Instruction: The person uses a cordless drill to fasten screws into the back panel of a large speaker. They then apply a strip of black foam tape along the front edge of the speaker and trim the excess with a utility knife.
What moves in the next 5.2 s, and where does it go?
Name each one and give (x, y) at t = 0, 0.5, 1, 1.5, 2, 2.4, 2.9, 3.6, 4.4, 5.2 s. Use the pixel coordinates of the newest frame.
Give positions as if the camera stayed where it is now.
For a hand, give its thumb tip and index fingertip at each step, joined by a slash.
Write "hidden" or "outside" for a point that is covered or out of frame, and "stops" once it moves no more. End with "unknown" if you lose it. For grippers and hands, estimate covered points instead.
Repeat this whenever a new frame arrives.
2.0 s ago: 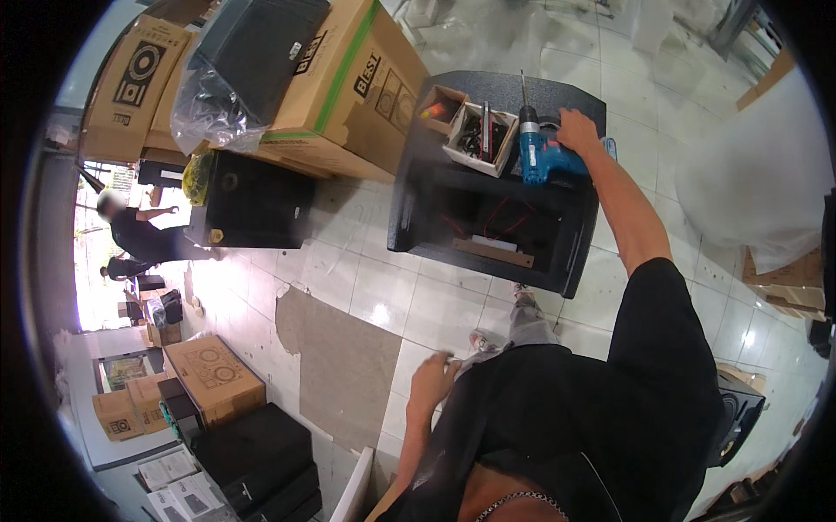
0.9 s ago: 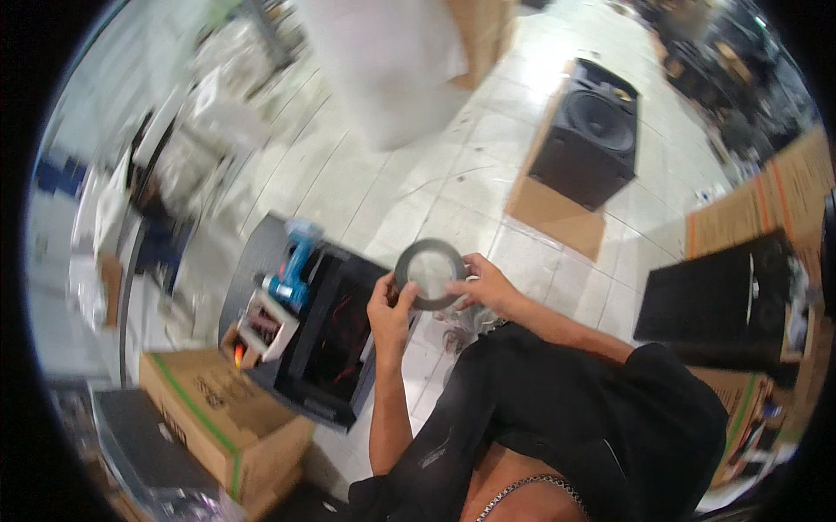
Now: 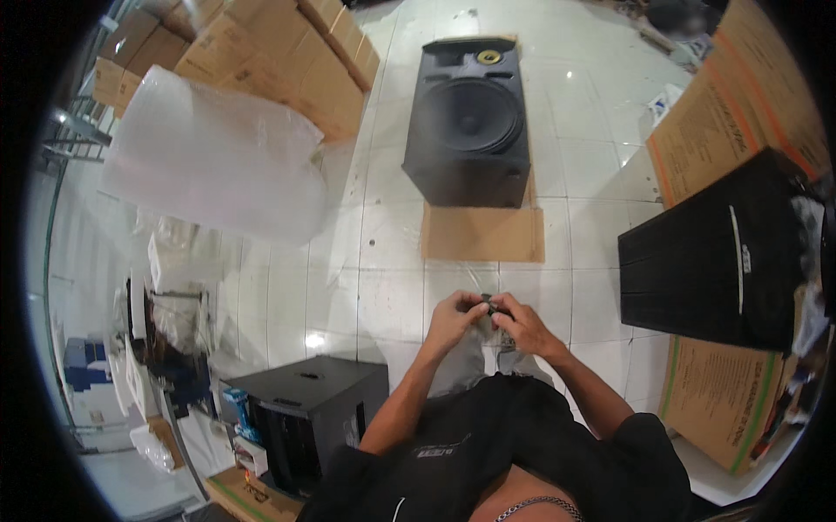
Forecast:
roll of black foam tape: (496, 309) (500, 184) (462, 151) (459, 160) (464, 155) (468, 152) (473, 147) (478, 153) (477, 155) (519, 151)
left hand: (485, 306)/(481, 301) (484, 185)/(480, 182) (431, 161)/(431, 166) (407, 169)/(406, 171) (410, 169)/(407, 172) (410, 172)/(404, 177) (409, 172)/(408, 172) (429, 170)/(430, 168) (423, 168)/(420, 165) (437, 168)/(437, 165)
right hand: (496, 317)/(494, 306) (497, 179)/(494, 184) (456, 153)/(457, 154) (451, 158)/(460, 163) (452, 157)/(461, 163) (454, 159)/(461, 163) (454, 160)/(462, 164) (452, 163)/(460, 167) (453, 163)/(461, 168) (509, 158)/(516, 164)

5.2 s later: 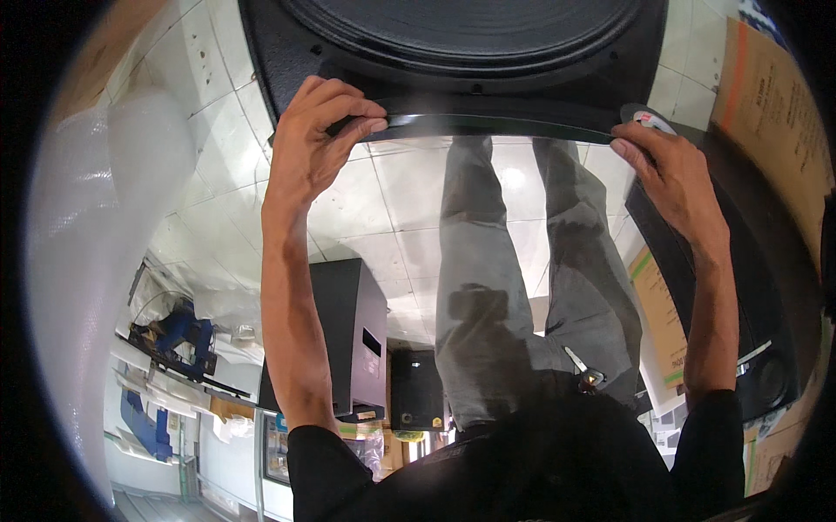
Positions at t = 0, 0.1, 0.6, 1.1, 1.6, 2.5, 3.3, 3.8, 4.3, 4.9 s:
roll of black foam tape: (648, 123) (660, 126) (663, 130) (658, 130) (654, 134) (635, 112) (646, 211) (642, 173) (312, 84) (378, 137)
left hand: (382, 128)/(377, 111) (394, 128)/(388, 113) (450, 126)/(451, 112) (536, 131)/(545, 120) (584, 131)/(585, 125) (585, 122)/(578, 113) (538, 131)/(526, 120) (301, 130)/(293, 124) (272, 136)/(270, 132) (327, 143)/(317, 121)
right hand: (618, 145)/(621, 138) (632, 146)/(634, 141) (629, 137)/(631, 132) (629, 138)/(629, 139) (618, 138)/(619, 135) (598, 135)/(592, 125) (632, 228)/(630, 231) (624, 201)/(626, 208) (304, 106)/(289, 84) (366, 171)/(353, 141)

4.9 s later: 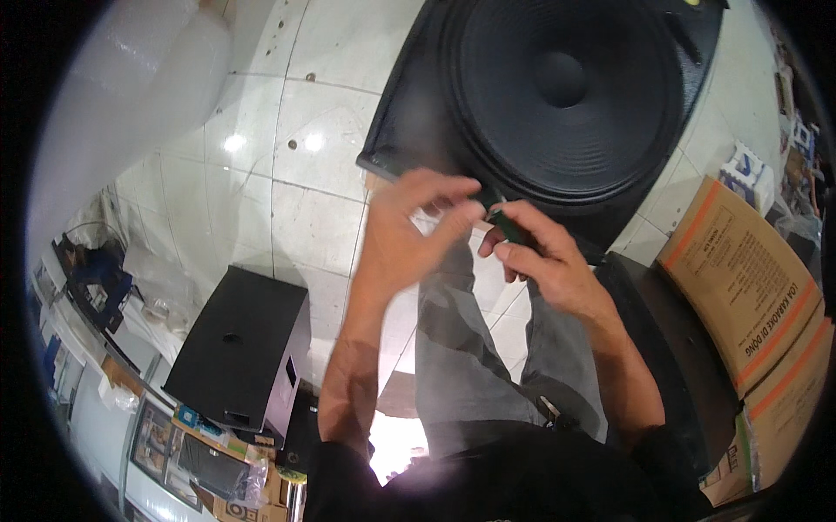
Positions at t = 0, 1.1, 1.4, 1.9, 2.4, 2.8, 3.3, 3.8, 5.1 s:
roll of black foam tape: (513, 231) (764, 83) hidden hidden hidden hidden hidden hidden hidden
left hand: (473, 214)/(469, 190) (722, 2)/(712, 0) unknown
right hand: (498, 251)/(485, 221) (765, 77)/(753, 78) unknown

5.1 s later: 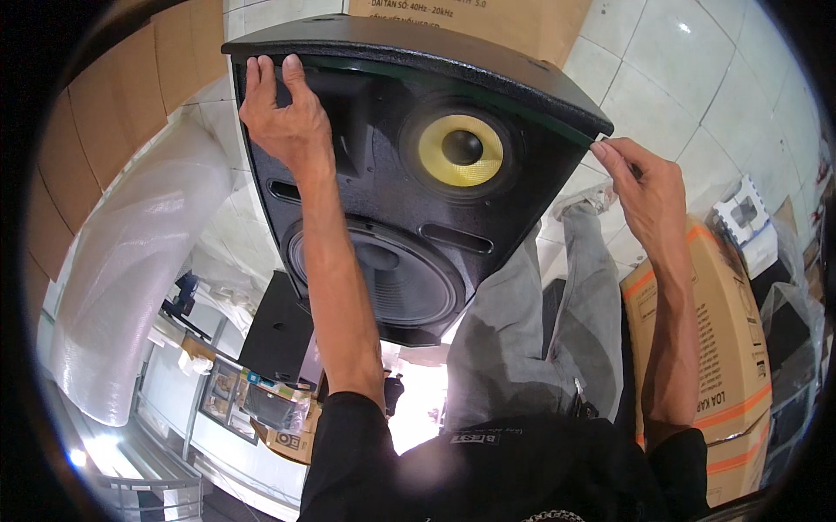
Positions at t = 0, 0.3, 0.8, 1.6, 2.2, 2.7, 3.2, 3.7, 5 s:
roll of black foam tape: hidden (633, 160) (627, 152) (630, 160) (617, 148) (604, 145) (639, 299) (641, 358) (434, 451)
left hand: (298, 59)/(269, 60) (297, 50)/(268, 51) (307, 51)/(273, 51) (533, 111)/(506, 99) (568, 121)/(499, 96) (567, 123)/(496, 96) (563, 119)/(495, 91) (568, 119)/(498, 83) (456, 450)/(448, 439)
right hand: (598, 147)/(603, 150) (600, 139)/(606, 144) (593, 130)/(601, 134) (605, 144)/(603, 139) (590, 133)/(591, 134) (583, 132)/(585, 144) (585, 133)/(587, 144) (652, 332)/(648, 343) (426, 442)/(410, 422)

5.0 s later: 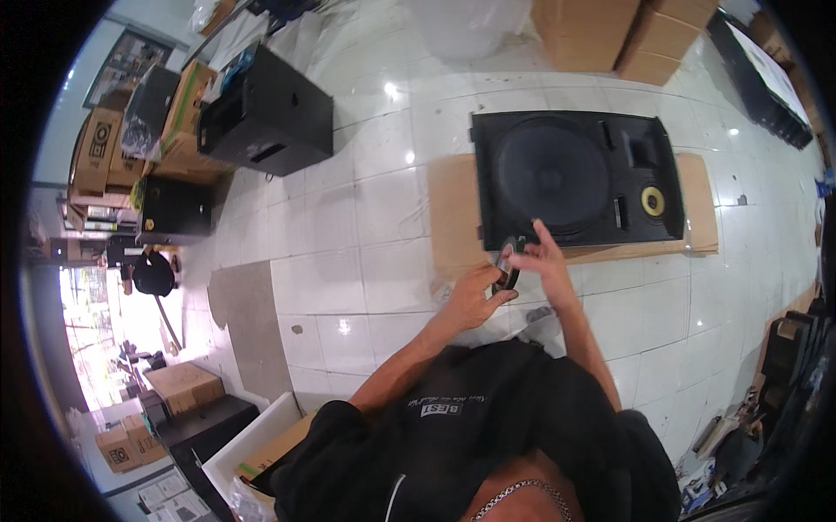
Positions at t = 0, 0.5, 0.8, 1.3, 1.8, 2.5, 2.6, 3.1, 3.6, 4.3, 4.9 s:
roll of black foam tape: (506, 271) (288, 231) (255, 198) (215, 94) (240, 58) (240, 58) (240, 58) hidden hidden hidden hidden
red and black utility knife: hidden hidden hidden (194, 85) (209, 76) (237, 61) (260, 79) (366, 155) (439, 198) (485, 274) (488, 280)
left hand: (518, 298)/(507, 285) (315, 256)/(304, 251) (273, 208)/(270, 205) (226, 104)/(224, 99) (229, 73)/(226, 75) (256, 64)/(258, 62) (273, 84)/(274, 83) (375, 143)/(371, 147) (450, 187)/(445, 185) (481, 227)/(491, 227) (481, 228)/(491, 227)
right hand: (522, 251)/(533, 222) (294, 215)/(305, 203) (277, 169)/(285, 179) (287, 105)/(297, 108) (329, 183)/(325, 192) (256, 101)/(277, 89) (260, 101)/(281, 88) (351, 158)/(371, 157) (438, 189)/(449, 192) (486, 269)/(504, 258) (499, 269)/(510, 258)

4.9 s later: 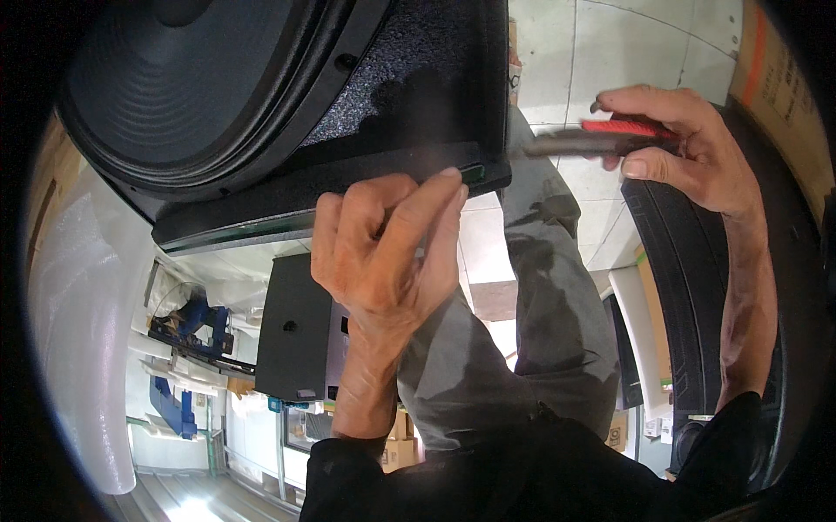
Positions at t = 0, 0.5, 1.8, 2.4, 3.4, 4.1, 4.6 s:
red and black utility knife: (604, 138) (552, 130) (554, 120) (555, 119) (572, 169) (582, 156) (581, 155)
left hand: (451, 196)/(450, 181) (459, 205)/(456, 187) (471, 204)/(467, 161) (462, 195)/(470, 165) (455, 193)/(456, 169) (455, 193)/(458, 181) (455, 195)/(459, 182)
right hand: (620, 174)/(586, 102) (545, 154)/(554, 116) (534, 147)/(547, 121) (533, 150)/(545, 122) (559, 186)/(566, 147) (555, 185)/(574, 134) (556, 185)/(575, 135)

